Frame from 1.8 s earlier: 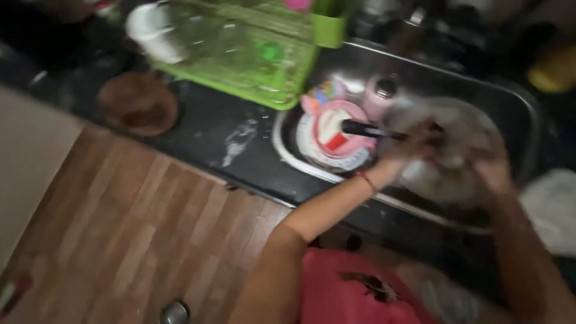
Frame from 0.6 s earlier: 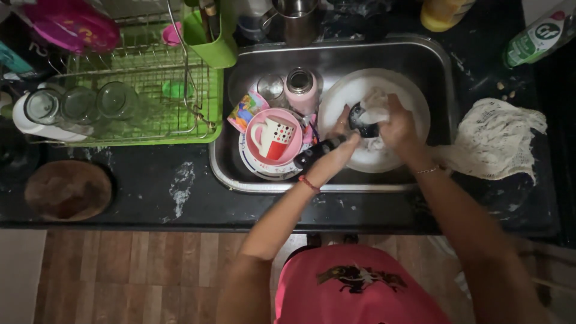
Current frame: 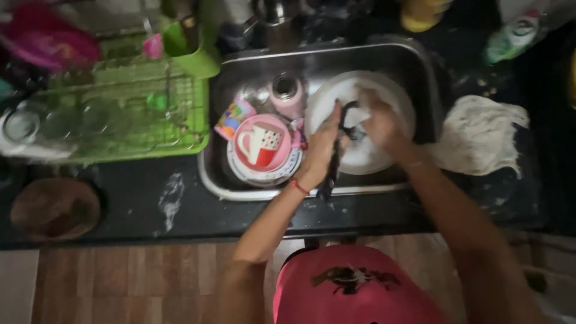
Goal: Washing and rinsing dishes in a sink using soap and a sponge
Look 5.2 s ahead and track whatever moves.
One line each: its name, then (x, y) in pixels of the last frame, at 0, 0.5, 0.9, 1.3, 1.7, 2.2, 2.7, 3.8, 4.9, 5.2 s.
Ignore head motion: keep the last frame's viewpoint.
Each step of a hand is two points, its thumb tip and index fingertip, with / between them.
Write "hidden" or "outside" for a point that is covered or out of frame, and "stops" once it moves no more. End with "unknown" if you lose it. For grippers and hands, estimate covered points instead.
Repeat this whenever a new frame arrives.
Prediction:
black ladle: (340, 140) (335, 147) (338, 140) (330, 142) stops
soapy white dishrag: (360, 112) (352, 108) (356, 108) (344, 110) (346, 114) (343, 115) (344, 116) (341, 122) stops
left hand: (341, 131)/(335, 103) (331, 123)/(337, 102) (343, 133)/(342, 106) (337, 137)/(338, 116) (330, 135)/(330, 113) (330, 137)/(329, 117) (335, 138)/(334, 119) (329, 143)/(327, 119) (328, 143)/(328, 128) (329, 143)/(327, 116)
right hand: (355, 118)/(360, 86) (358, 114)/(355, 94) (356, 120)/(359, 99) (346, 123)/(346, 105) (345, 127)/(343, 103) (347, 129)/(343, 105) (349, 127)/(346, 106) (344, 125)/(342, 113) (344, 128)/(343, 109) (342, 130)/(342, 111)

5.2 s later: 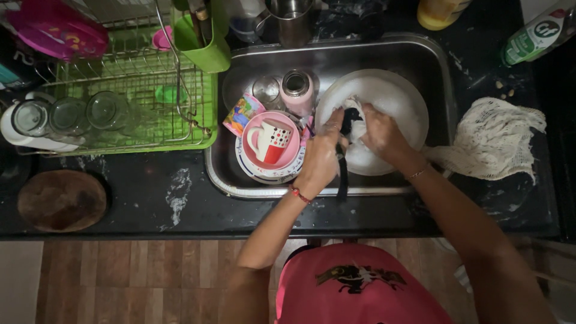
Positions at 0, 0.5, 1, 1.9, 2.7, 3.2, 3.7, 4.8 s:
black ladle: (343, 144) (343, 145) (341, 146) (348, 149) (345, 140) (330, 129) (335, 140) (345, 131)
soapy white dishrag: (357, 123) (357, 125) (358, 121) (358, 124) (365, 137) (360, 122) (361, 116) (358, 109)
left hand: (344, 141)/(343, 114) (339, 143)/(343, 119) (342, 143)/(342, 117) (348, 143)/(346, 120) (344, 131)/(340, 107) (346, 118)/(343, 101) (348, 120)/(348, 100) (348, 118)/(348, 92)
right hand: (356, 128)/(358, 109) (358, 126)/(360, 108) (360, 122)/(359, 111) (359, 127)/(361, 129) (365, 144)/(367, 124) (355, 127)/(353, 95) (365, 101)/(367, 91) (354, 107)/(367, 97)

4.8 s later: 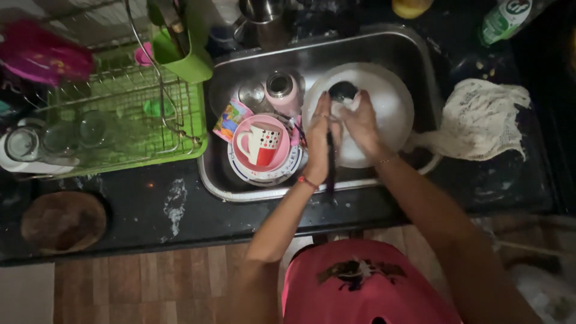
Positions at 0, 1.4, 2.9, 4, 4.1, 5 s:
black ladle: (331, 131) (330, 132) (327, 95) (337, 139) (335, 135) (331, 151)
soapy white dishrag: (345, 108) (346, 104) (346, 128) (358, 91) (352, 93) (352, 119)
left hand: (332, 117)/(330, 92) (337, 128)/(324, 86) (318, 128)/(316, 135) (324, 154)/(325, 151) (324, 152)/(324, 149) (314, 161)/(313, 157)
right hand: (340, 106)/(352, 95) (352, 89)/(354, 91) (347, 129)/(347, 114) (362, 95)/(357, 86) (360, 95)/(347, 94) (355, 99)/(345, 99)

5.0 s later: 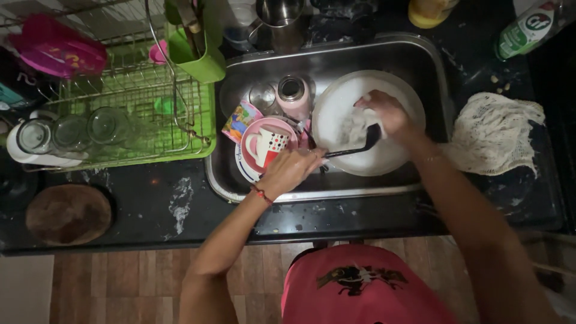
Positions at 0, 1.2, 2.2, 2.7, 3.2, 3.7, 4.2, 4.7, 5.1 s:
black ladle: (340, 153) (344, 125) (316, 140) (323, 104) (317, 124) (307, 112) (336, 131) (319, 127) (340, 123)
soapy white dishrag: (362, 121) (377, 117) (362, 115) (368, 117) (373, 108) (344, 128) (348, 116) (362, 123) (355, 116)
left hand: (323, 162)/(321, 158) (329, 139)/(335, 149) (303, 143)/(293, 145) (345, 152)/(334, 139) (326, 111)/(328, 102) (335, 105)/(333, 111) (349, 102)/(347, 93) (316, 107)/(325, 88) (333, 128)/(327, 87)
right hand: (366, 101)/(356, 100) (360, 121)/(388, 82) (356, 117)/(355, 128) (351, 105)/(359, 112) (362, 103)/(366, 111) (341, 138)/(336, 103) (343, 145)/(346, 121) (359, 135)/(362, 111) (367, 140)/(364, 133)

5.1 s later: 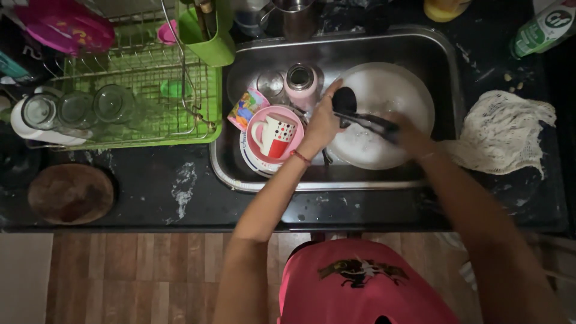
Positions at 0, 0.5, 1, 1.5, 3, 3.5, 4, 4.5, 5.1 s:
black ladle: (351, 115) (354, 117) (360, 120) (351, 123) (329, 106) (360, 77) (374, 58) hidden hidden
soapy white dishrag: (366, 110) (357, 101) (356, 106) (373, 115) hidden hidden (381, 116) (381, 116) (352, 120)
left hand: (344, 120)/(340, 78) (355, 94)/(351, 82) (348, 116)/(352, 98) (346, 115)/(348, 85) (349, 100)/(340, 109) (298, 74)/(303, 76) (334, 53)/(334, 48) (381, 114)/(376, 108) (354, 146)/(359, 144)
right hand: (377, 135)/(374, 128) (348, 122)/(364, 88) (358, 125)/(377, 105) (370, 115)/(376, 99) (360, 127)/(361, 110) (423, 76)/(428, 65) (425, 65)/(435, 52) outside outside

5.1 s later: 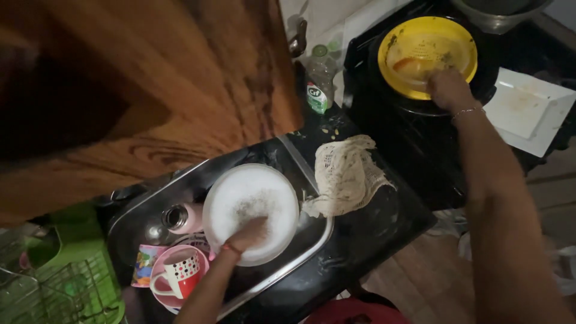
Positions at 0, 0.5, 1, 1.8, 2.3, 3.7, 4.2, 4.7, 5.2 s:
soapy white dishrag: (252, 212) (257, 213) (170, 224) (185, 207) hidden hidden hidden hidden hidden
clear plastic container: (426, 56) (438, 46) (301, 188) (253, 209) (274, 192) (264, 201) (261, 198) (270, 195) (269, 195)
left hand: (266, 232)/(271, 226) (278, 232)/(272, 222) (181, 238)/(172, 212) (194, 221)/(184, 204) (264, 213)/(260, 204) (221, 209)/(214, 199) (223, 200)/(217, 192) (227, 200)/(223, 190) (226, 204)/(224, 193)
right hand: (431, 88)/(432, 85) (438, 93)/(434, 91) (343, 233)/(325, 226) (255, 239)/(251, 237) (294, 218)/(290, 215) (253, 186)/(261, 183) (256, 233)/(259, 229) (262, 187)/(268, 189) (269, 218)/(260, 217)

